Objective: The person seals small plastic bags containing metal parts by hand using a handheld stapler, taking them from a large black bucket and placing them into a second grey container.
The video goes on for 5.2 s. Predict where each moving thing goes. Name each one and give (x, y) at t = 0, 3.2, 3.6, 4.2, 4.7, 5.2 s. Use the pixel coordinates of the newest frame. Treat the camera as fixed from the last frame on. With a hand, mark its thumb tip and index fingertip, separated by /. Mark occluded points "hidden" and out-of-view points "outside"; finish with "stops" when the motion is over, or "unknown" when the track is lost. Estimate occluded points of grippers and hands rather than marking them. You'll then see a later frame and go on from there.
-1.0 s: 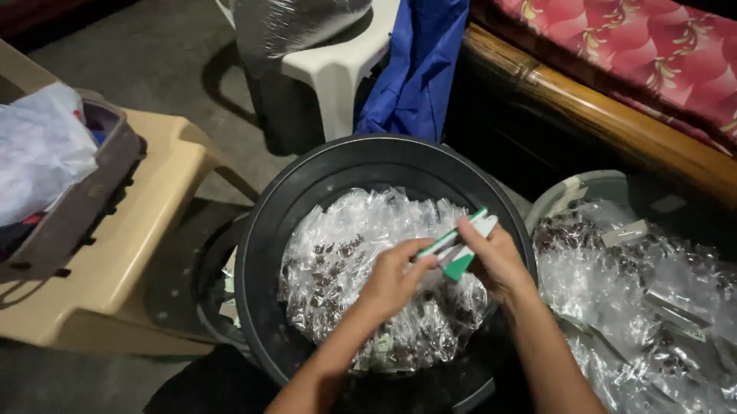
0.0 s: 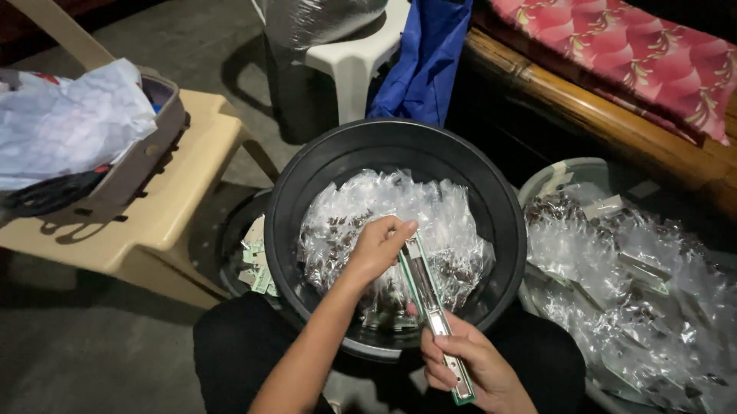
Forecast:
green and white stapler: (434, 310) hidden (381, 275) (457, 336) (450, 351) (449, 349)
right hand: (431, 337)/(407, 310) outside outside (555, 353)/(562, 345) (491, 357)/(479, 352) (481, 357)/(470, 349)

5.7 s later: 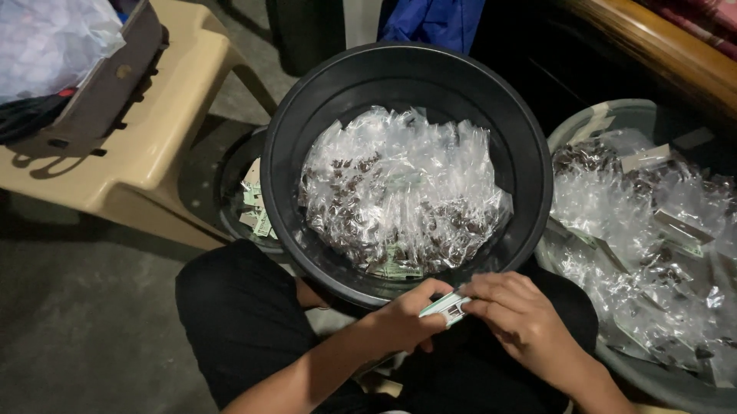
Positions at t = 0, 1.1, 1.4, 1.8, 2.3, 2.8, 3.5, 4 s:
green and white stapler: (443, 308) (540, 111) (547, 118) (501, 122) (488, 132) (546, 118) (502, 137) (464, 154)
bunch of clear bags on a header card: hidden (435, 199) (443, 195) (454, 171) (454, 180) (457, 163) (443, 150) (442, 139)
left hand: (444, 318)/(452, 299) (399, 177)/(385, 176) (411, 176)/(405, 171) (444, 159)/(438, 156) (458, 162)/(453, 155) (429, 141)/(425, 135) (430, 132)/(421, 124) (457, 164)/(449, 138)
right hand: (478, 316)/(464, 306) (552, 100)/(537, 83) (546, 99)/(539, 99) (496, 99)/(476, 119) (480, 113)/(479, 131) (521, 103)/(517, 116) (468, 145)/(486, 135) (442, 156)/(456, 144)

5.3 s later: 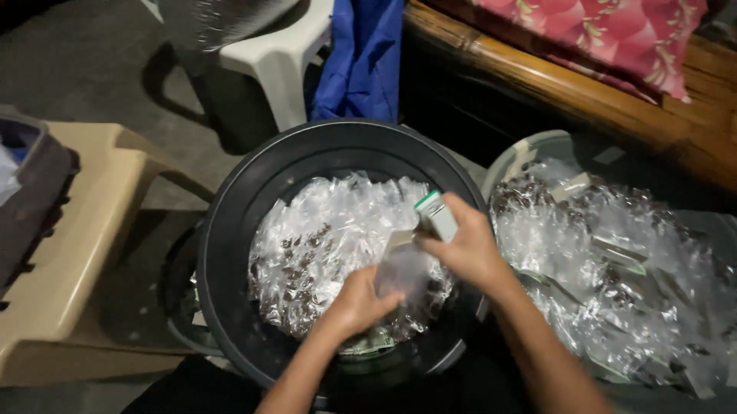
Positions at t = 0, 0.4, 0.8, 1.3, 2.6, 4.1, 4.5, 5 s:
green and white stapler: (435, 217) (678, 113) (658, 267) hidden (385, 232) (478, 183) (457, 195) (407, 220)
bunch of clear bags on a header card: (405, 267) (557, 155) (631, 273) hidden hidden hidden hidden (591, 194)
bunch of clear bags with a green printed label: hidden hidden hidden hidden (360, 285) (431, 173) (398, 191) (371, 221)
left hand: (409, 307)/(402, 289) (358, 345)/(361, 333) (345, 342)/(348, 327) (356, 323)/(362, 320) (362, 266)/(367, 262) (333, 242)/(334, 252) (345, 192)/(333, 192) (335, 188)/(342, 187)
right hand: (419, 243)/(429, 221) (639, 114)/(669, 107) (651, 283)/(667, 273) unknown

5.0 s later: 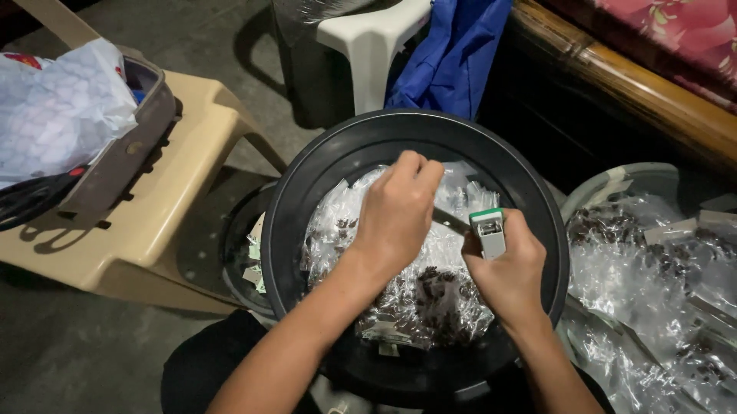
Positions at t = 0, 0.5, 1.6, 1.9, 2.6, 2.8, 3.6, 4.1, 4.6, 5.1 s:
green and white stapler: (488, 232) (523, 222) (546, 217) (521, 216) (541, 211) (565, 209) (547, 209) (544, 215) (546, 217) (526, 214)
bunch of clear bags with a green printed label: (451, 225) (468, 214) (455, 238) (474, 246) (474, 228) (485, 216) (481, 221) (465, 226) (473, 240) (483, 263)
left hand: (423, 184)/(432, 185) (466, 240)/(450, 193) (463, 243)/(446, 212) (476, 255)/(472, 243) (471, 229)/(463, 210) (476, 206)/(472, 193) (407, 196)/(408, 201) (464, 237)/(439, 197) (468, 237)/(474, 218) (483, 255)/(481, 247)
right hand: (467, 241)/(477, 226) (489, 226)/(508, 215) (500, 212)/(528, 199) (520, 187)/(506, 203) (497, 198)/(518, 195) (524, 204)/(543, 195) (506, 216)/(525, 203) (490, 215)/(506, 208) (493, 216)/(516, 211) (517, 193)/(514, 219)

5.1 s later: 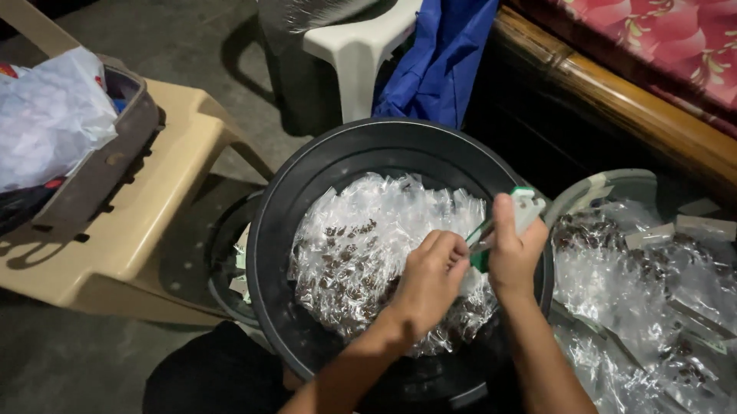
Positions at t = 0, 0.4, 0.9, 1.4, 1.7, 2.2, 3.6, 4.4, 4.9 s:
green and white stapler: (509, 222) (493, 220) (493, 230) (551, 221) (563, 221) (567, 219) (539, 219) (526, 220) (525, 227)
bunch of clear bags with a green printed label: (469, 271) (462, 278) (451, 253) (478, 216) (491, 223) (492, 221) (468, 227) (464, 231) (470, 248)
handful of small clear bags: hidden hidden hidden (328, 251) (331, 246) (358, 178) (428, 169) (481, 153) (486, 197)
left hand: (469, 263)/(466, 255) (463, 269)/(458, 260) (442, 245)/(439, 233) (330, 242)/(301, 228) (347, 255)/(319, 247) (350, 217)/(329, 200) (417, 180)/(408, 192) (454, 168)/(450, 173) (470, 234)/(466, 229)
right hand: (500, 201)/(498, 227) (474, 200)/(480, 224) (471, 238)/(490, 227) (514, 217)/(538, 216) (524, 215)/(549, 215) (528, 210)/(553, 212) (489, 233)/(515, 221) (483, 227)/(502, 218) (478, 225)/(502, 218)

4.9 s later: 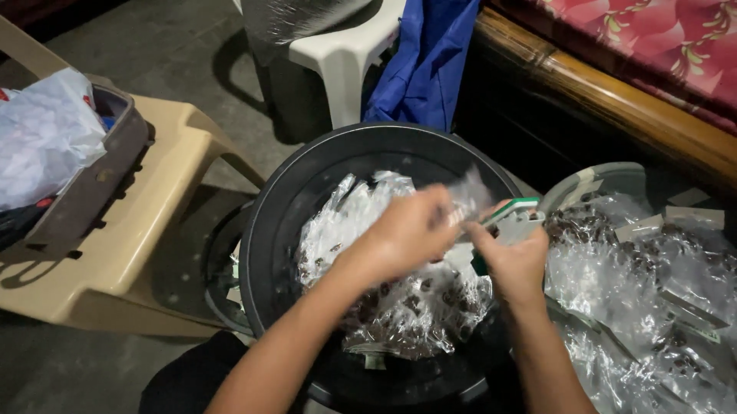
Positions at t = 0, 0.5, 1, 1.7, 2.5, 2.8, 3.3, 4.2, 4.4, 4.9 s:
green and white stapler: (510, 225) (516, 231) (514, 227) (540, 219) (494, 209) (494, 209) (495, 214) (477, 232) (470, 228) (452, 240)
bunch of clear bags with a green printed label: (456, 248) (454, 243) (454, 248) (457, 250) (452, 264) (455, 265) (463, 267) (426, 244) (424, 237) (420, 234)
left hand: (453, 235)/(450, 230) (468, 228)/(469, 183) (466, 240)/(472, 220) (454, 244)/(450, 229) (453, 258)/(445, 247) (448, 252)/(443, 245) (465, 258)/(458, 248) (421, 235)/(398, 217) (451, 277)/(393, 206) (434, 278)/(406, 208)
right hand: (464, 225)/(488, 217) (464, 231)/(492, 219) (463, 225)/(494, 215) (523, 198)/(528, 194) (481, 189)/(484, 209) (483, 189)/(485, 203) (484, 194)/(486, 211) (444, 242)/(459, 234) (440, 244)/(455, 232) (430, 246)/(439, 237)

